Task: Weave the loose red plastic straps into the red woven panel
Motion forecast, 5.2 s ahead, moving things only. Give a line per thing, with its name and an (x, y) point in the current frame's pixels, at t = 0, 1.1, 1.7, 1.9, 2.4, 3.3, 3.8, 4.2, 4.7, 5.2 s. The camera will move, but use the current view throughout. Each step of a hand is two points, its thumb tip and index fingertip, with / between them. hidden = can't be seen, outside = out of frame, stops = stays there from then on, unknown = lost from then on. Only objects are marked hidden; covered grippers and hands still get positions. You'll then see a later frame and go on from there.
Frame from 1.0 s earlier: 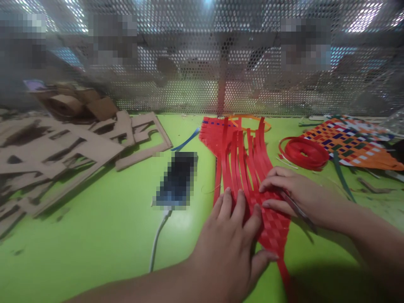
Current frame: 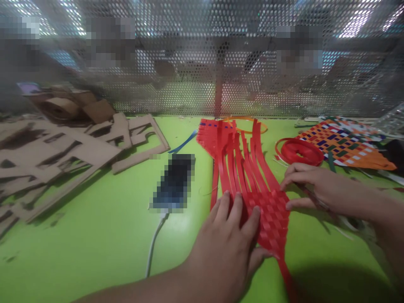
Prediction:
red woven strap panel: (259, 199) (257, 199) (258, 199) (258, 200) (262, 200) (262, 206) stops
thin metal weaving tool: (312, 198) (309, 200) (307, 201) (307, 203) (348, 188) (236, 164) (238, 165) (235, 165) (234, 166) (236, 163)
left hand: (276, 256)/(259, 213) (236, 212)/(229, 201) (250, 222)/(232, 198) (246, 221)/(231, 199) (283, 268)/(265, 214) (294, 279)/(265, 209) (286, 276)/(265, 208) (279, 268)/(265, 208) (285, 276)/(265, 209) (278, 268)/(265, 208)
right hand: (285, 203)/(284, 191) (284, 202)/(288, 194) (284, 203)/(286, 192) (284, 203)/(288, 195) (278, 185)/(278, 178) (225, 186)/(227, 188) stops

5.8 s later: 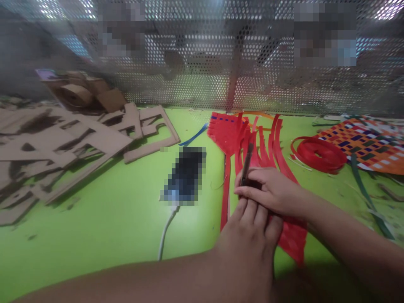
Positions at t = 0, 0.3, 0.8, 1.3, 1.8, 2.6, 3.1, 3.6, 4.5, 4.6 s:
red woven strap panel: (278, 210) (278, 211) (276, 211) (276, 211) (275, 197) (267, 199) (265, 202) stops
thin metal weaving tool: (246, 166) (249, 164) (247, 165) (273, 158) (294, 152) (312, 166) stops
left hand: (293, 276)/(277, 211) (301, 283)/(277, 210) (302, 283)/(277, 211) (308, 284)/(278, 210) (302, 273)/(277, 210) (253, 222)/(240, 199) (254, 225)/(239, 194) (260, 238)/(247, 197) (257, 237)/(247, 199) (257, 237)/(247, 199)

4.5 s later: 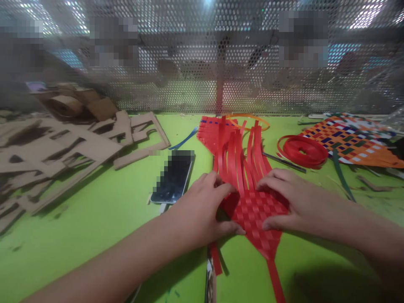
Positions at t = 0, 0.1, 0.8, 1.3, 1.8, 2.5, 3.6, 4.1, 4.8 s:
left hand: (244, 234)/(235, 198) (243, 234)/(235, 198) (247, 212)/(229, 195) (226, 191)/(218, 196) (237, 220)/(222, 195) (233, 218)/(223, 199) (241, 222)/(235, 198) (235, 188)/(225, 194) (231, 183)/(216, 198)
right hand: (261, 222)/(257, 192) (263, 222)/(258, 193) (273, 182)/(275, 182) (275, 190)/(277, 188) (282, 221)/(279, 199) (284, 210)/(279, 197) (267, 216)/(256, 195) (283, 168)/(285, 171) (298, 160)/(298, 155)

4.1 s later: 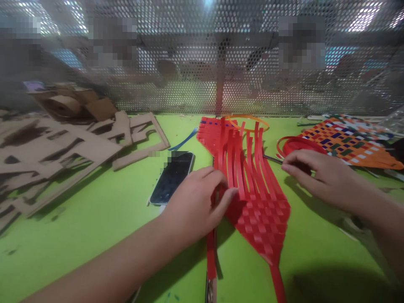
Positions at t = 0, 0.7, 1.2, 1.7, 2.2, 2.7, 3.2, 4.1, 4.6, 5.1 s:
red woven strap panel: (254, 202) (255, 204) (256, 203) (255, 204) (256, 205) (255, 204) (256, 203) (260, 209) (260, 209) (256, 204)
coil of red plastic strap: (303, 147) (300, 151) (299, 149) (301, 148) (302, 153) (312, 153) (315, 150) (326, 157) (313, 151) (313, 155)
left hand: (235, 189)/(225, 195) (231, 184)/(216, 199) (232, 185)/(217, 202) (232, 185)/(218, 202) (236, 189)/(221, 206) (235, 189)/(222, 205) (236, 189)/(227, 201) (252, 210)/(268, 177) (250, 211)/(255, 196) (249, 245)/(239, 209)
right hand: (283, 169)/(285, 172) (297, 161)/(298, 156) (298, 159)/(296, 150) (299, 158)/(299, 154) (308, 150)/(307, 151) (309, 146)/(305, 129) (310, 149)/(314, 118) (279, 194)/(258, 189) (295, 167)/(280, 155) (281, 174)/(289, 180)

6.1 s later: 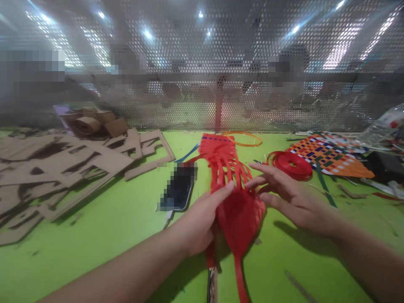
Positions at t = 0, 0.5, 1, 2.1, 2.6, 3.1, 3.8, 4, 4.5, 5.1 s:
red woven strap panel: (239, 204) (243, 190) (245, 191) (240, 200) stops
coil of red plastic strap: (292, 166) (292, 166) (292, 166) (292, 166) (292, 166) (292, 166) (284, 160) (282, 158) (289, 164) (290, 165)
left hand: (236, 181)/(248, 191) (238, 184)/(245, 184) (236, 190)/(231, 180) (237, 223)/(224, 201) (232, 219)/(228, 194) (237, 220)/(230, 194) (242, 216)/(232, 191) (238, 206)/(233, 191) (238, 202)/(238, 196) (261, 213)/(257, 221)
right hand: (262, 195)/(249, 166) (265, 176)/(259, 162) (260, 180)/(261, 158) (248, 207)/(248, 196) (248, 205)/(248, 197) (249, 206)/(248, 197) (283, 167)/(274, 165) (278, 166)/(265, 162) (281, 144)/(274, 143) (255, 206)/(240, 203)

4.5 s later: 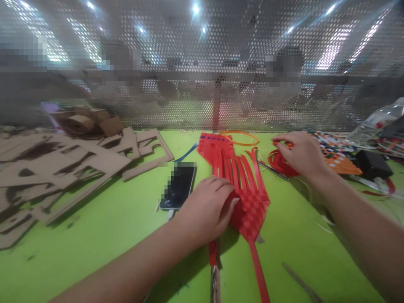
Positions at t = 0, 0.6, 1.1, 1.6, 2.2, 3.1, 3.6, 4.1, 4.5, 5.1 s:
left hand: (237, 200)/(237, 194) (260, 209)/(256, 217) (250, 198)/(248, 206) (247, 217)/(254, 211) (248, 227)/(249, 211) (248, 227)/(249, 213) (248, 227)/(250, 212) stops
right hand: (278, 144)/(270, 142) (254, 203)/(240, 201) (263, 197)/(249, 189) (276, 179)/(277, 183) (266, 185)/(265, 187) (265, 182)/(266, 183) (263, 184)/(260, 184) (271, 173)/(268, 170) (263, 185)/(257, 182) (266, 186)/(256, 184)

